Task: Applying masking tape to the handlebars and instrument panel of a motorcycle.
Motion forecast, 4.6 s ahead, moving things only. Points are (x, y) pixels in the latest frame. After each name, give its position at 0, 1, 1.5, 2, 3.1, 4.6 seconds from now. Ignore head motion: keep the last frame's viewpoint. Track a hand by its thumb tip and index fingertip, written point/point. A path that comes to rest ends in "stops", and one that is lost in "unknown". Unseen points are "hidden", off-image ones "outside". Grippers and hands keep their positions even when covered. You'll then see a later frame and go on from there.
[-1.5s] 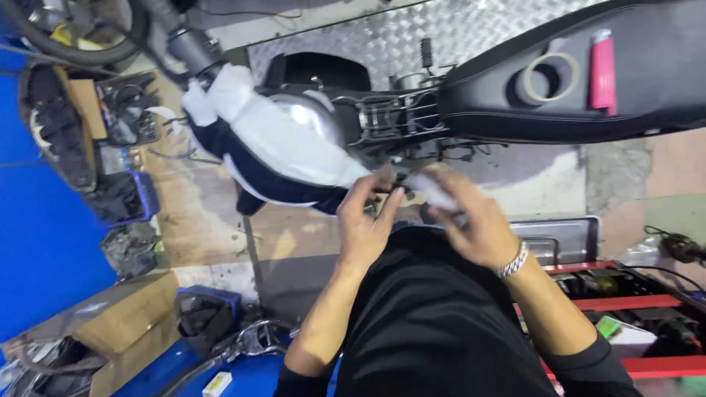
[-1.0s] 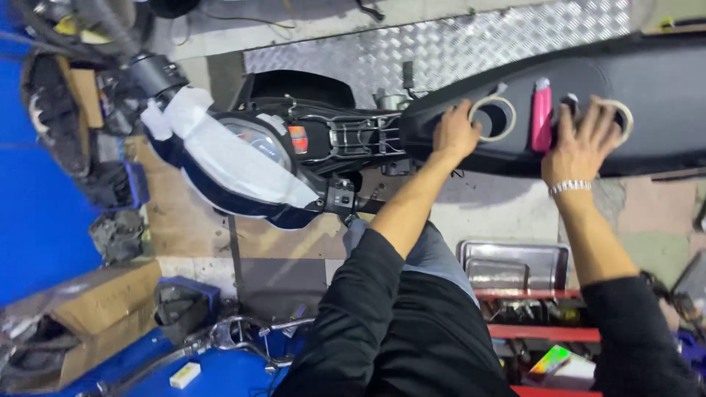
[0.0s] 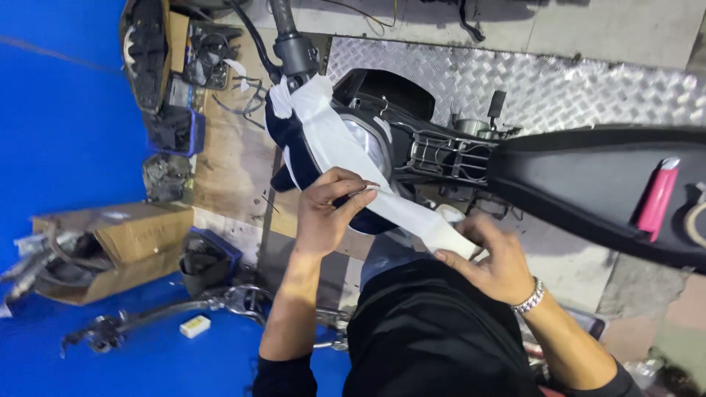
wide white masking tape roll: (455, 232) (406, 148) (403, 155) (399, 154) (401, 157) (404, 168)
left hand: (378, 193)/(377, 186) (344, 106)/(344, 86) (348, 112)/(346, 85) (351, 109)/(349, 82) (352, 109)/(347, 87) (381, 189)/(399, 159)
right hand: (439, 255)/(457, 221) (405, 160)/(413, 165) (392, 167)/(412, 173) (387, 163)/(414, 172) (390, 168)/(416, 172) (413, 169)/(418, 168)

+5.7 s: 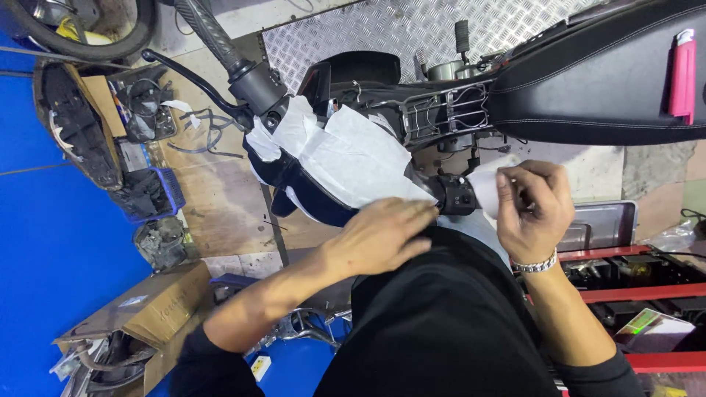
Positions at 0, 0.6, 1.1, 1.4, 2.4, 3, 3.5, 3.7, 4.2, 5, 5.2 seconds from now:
wide white masking tape roll: (499, 187) (504, 213) (537, 212) (537, 202) (459, 158) (475, 152) (499, 154) (507, 151) (516, 154) (520, 252) (535, 252)
left hand: (429, 241)/(432, 209) (494, 232)/(480, 217) (517, 244)/(503, 237) (515, 240)/(509, 237) (416, 196)/(389, 184) (406, 170)/(367, 165) (413, 165)/(356, 140) (416, 172)/(362, 133) (414, 174)/(361, 135) (493, 259)/(484, 263) (506, 272)/(476, 261)
right hand: (499, 175)/(499, 173) (499, 247)/(484, 204) (525, 234)/(515, 225) (527, 229)/(521, 220) (445, 179)/(441, 140) (460, 177)/(457, 140) (489, 179)/(481, 144) (497, 178)/(490, 141) (504, 180)/(497, 143) (523, 280)/(486, 242) (538, 275)/(498, 231)

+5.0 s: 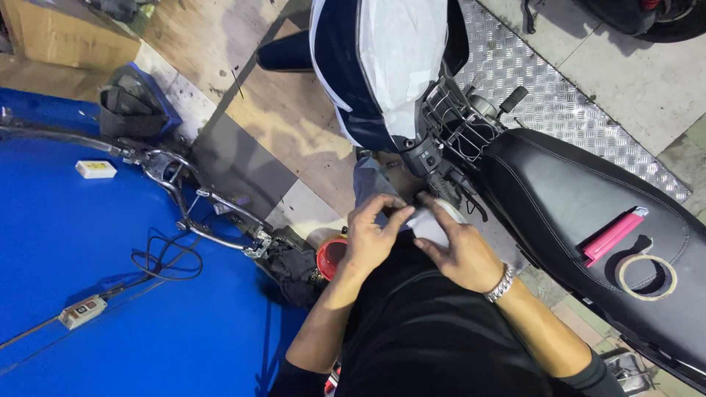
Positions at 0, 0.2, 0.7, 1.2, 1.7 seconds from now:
wide white masking tape roll: (437, 222) (445, 232) (447, 226) (456, 175) (437, 172)
left hand: (414, 211)/(405, 208) (415, 223)/(403, 198) (424, 221)/(419, 217) (416, 133)/(416, 126) (402, 114)/(430, 97)
right hand: (417, 244)/(419, 197) (429, 251)/(435, 197) (426, 239)/(447, 194) (424, 165)/(462, 170) (419, 158)/(441, 164)

